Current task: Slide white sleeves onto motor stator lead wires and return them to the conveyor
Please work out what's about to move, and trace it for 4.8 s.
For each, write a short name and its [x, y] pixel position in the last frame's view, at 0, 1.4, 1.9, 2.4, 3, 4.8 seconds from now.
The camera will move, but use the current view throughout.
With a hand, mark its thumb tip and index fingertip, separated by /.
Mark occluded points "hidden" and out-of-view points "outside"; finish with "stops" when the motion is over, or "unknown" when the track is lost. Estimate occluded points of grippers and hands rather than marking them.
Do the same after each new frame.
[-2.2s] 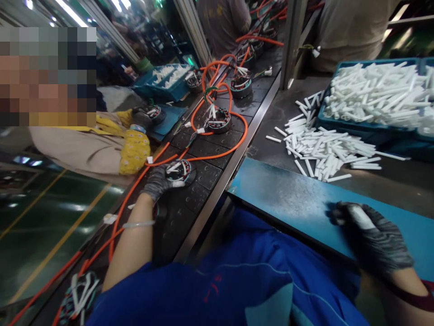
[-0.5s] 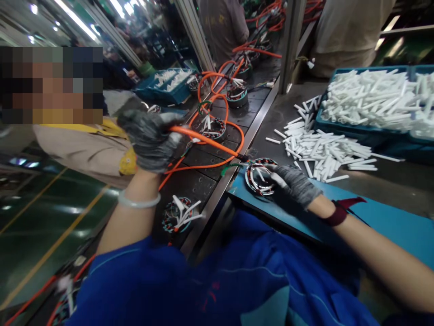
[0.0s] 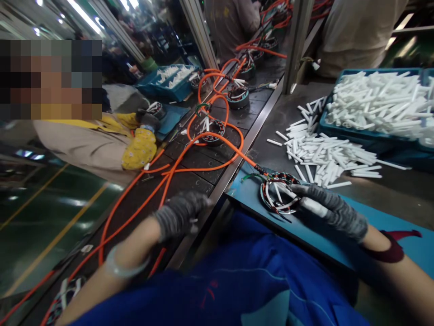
right hand: [302, 203]/[289, 187] [290, 191]/[280, 184] [283, 188]/[278, 184] [304, 194]/[300, 189] [297, 196]/[295, 184] [429, 107]/outside

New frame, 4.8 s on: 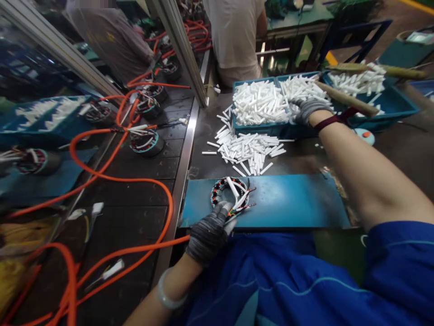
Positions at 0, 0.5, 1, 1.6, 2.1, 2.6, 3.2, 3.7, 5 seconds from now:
motor stator with orange cable: [229, 197] [227, 191] [223, 191] [219, 198] [217, 198] [219, 201] [223, 198] [221, 201] [94, 264]
handful of white sleeves: [296, 110] [298, 136] [300, 161] [299, 165] stops
white sleeve: hidden hidden hidden hidden [251, 190] [243, 196] [250, 191] [248, 192] hidden
white sleeve: hidden hidden hidden hidden hidden hidden [302, 175] [258, 201] hidden
left hand: [232, 218]/[231, 204] [224, 211]/[223, 202] [225, 216]/[229, 207] [224, 218]/[230, 205] [224, 219]/[230, 205] [229, 217]/[233, 203] [230, 219]/[232, 209] [230, 218]/[232, 208] [131, 251]/[119, 253]

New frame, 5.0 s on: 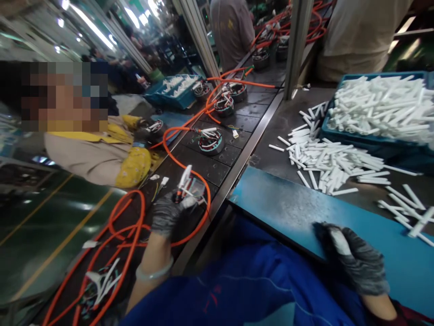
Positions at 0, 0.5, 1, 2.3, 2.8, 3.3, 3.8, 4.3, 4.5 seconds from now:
motor stator with orange cable: [190, 192] [171, 207] [146, 225] stops
motor stator with orange cable: [210, 141] [210, 141] [214, 152] [272, 200] [270, 199] [268, 199] [272, 200] [270, 199] [271, 190]
right hand: [331, 231]/[324, 228] [331, 231]/[325, 228] [328, 231]/[323, 228] [293, 194]/[299, 213] [280, 202]/[270, 191] [273, 194]/[269, 190] [287, 197]/[284, 192] [274, 230]/[274, 217] [286, 205]/[286, 201]

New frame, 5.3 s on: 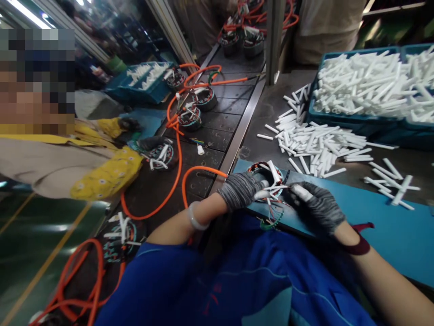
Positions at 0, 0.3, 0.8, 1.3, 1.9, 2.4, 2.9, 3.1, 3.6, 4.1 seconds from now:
white sleeve: hidden hidden hidden [366, 184] [297, 182] [293, 180] stops
white sleeve: hidden hidden hidden hidden hidden hidden hidden [379, 192] [306, 198] hidden
left hand: [266, 194]/[264, 185] [271, 197]/[267, 186] [269, 195]/[267, 185] [266, 197]/[273, 184] [265, 194]/[271, 185] [265, 196]/[272, 184] [268, 199]/[275, 190] [269, 198]/[277, 187] [271, 198]/[277, 189] [270, 199]/[273, 193]
right hand: [292, 185]/[290, 196] [315, 182]/[312, 173] [393, 205]/[376, 192] [355, 192]/[351, 186] [298, 188]/[292, 178] [316, 171]/[310, 175] [394, 197]/[401, 194] [373, 199]/[376, 191] [306, 200]/[299, 194] [292, 190]/[281, 212]

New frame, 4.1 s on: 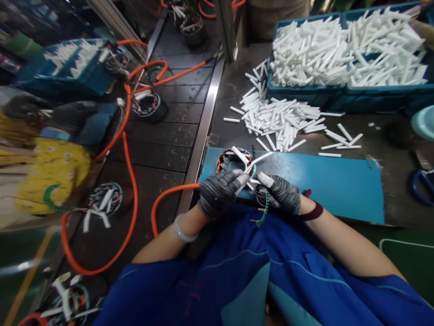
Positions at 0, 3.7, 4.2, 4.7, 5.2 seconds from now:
motor stator with orange cable: [236, 168] [106, 243] stops
motor stator with orange cable: [149, 105] [121, 129] [140, 137] [222, 153] [296, 181]
left hand: [242, 182]/[245, 176] [142, 145]/[131, 139] [171, 152]/[154, 137] [215, 145]/[208, 125] [271, 141]/[271, 126]
right hand: [258, 170]/[254, 192] [279, 181]/[274, 177] [275, 181]/[270, 178] [277, 181]/[271, 178] [294, 183]/[295, 170]

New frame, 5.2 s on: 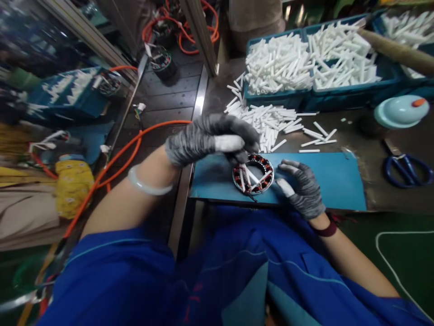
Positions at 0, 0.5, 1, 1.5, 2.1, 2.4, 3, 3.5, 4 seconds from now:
motor stator with orange cable: [253, 175] [248, 172] [249, 174] [249, 173] [247, 172] [248, 173] [250, 172] [241, 171] [239, 173]
left hand: [244, 143]/[246, 130] [215, 162]/[217, 150] [247, 169]/[252, 159] [242, 175]/[244, 172] [248, 172]/[245, 170] [256, 166]/[258, 161] [248, 182]/[258, 158] [244, 188]/[240, 164] [233, 196]/[238, 176]
right hand: [278, 180]/[277, 167] [260, 170]/[254, 163] [258, 169]/[255, 162] [249, 171]/[244, 164] [246, 171]/[245, 165] [264, 166]/[265, 159] [268, 177]/[271, 168] [277, 174]/[276, 166] [247, 193]/[254, 202]

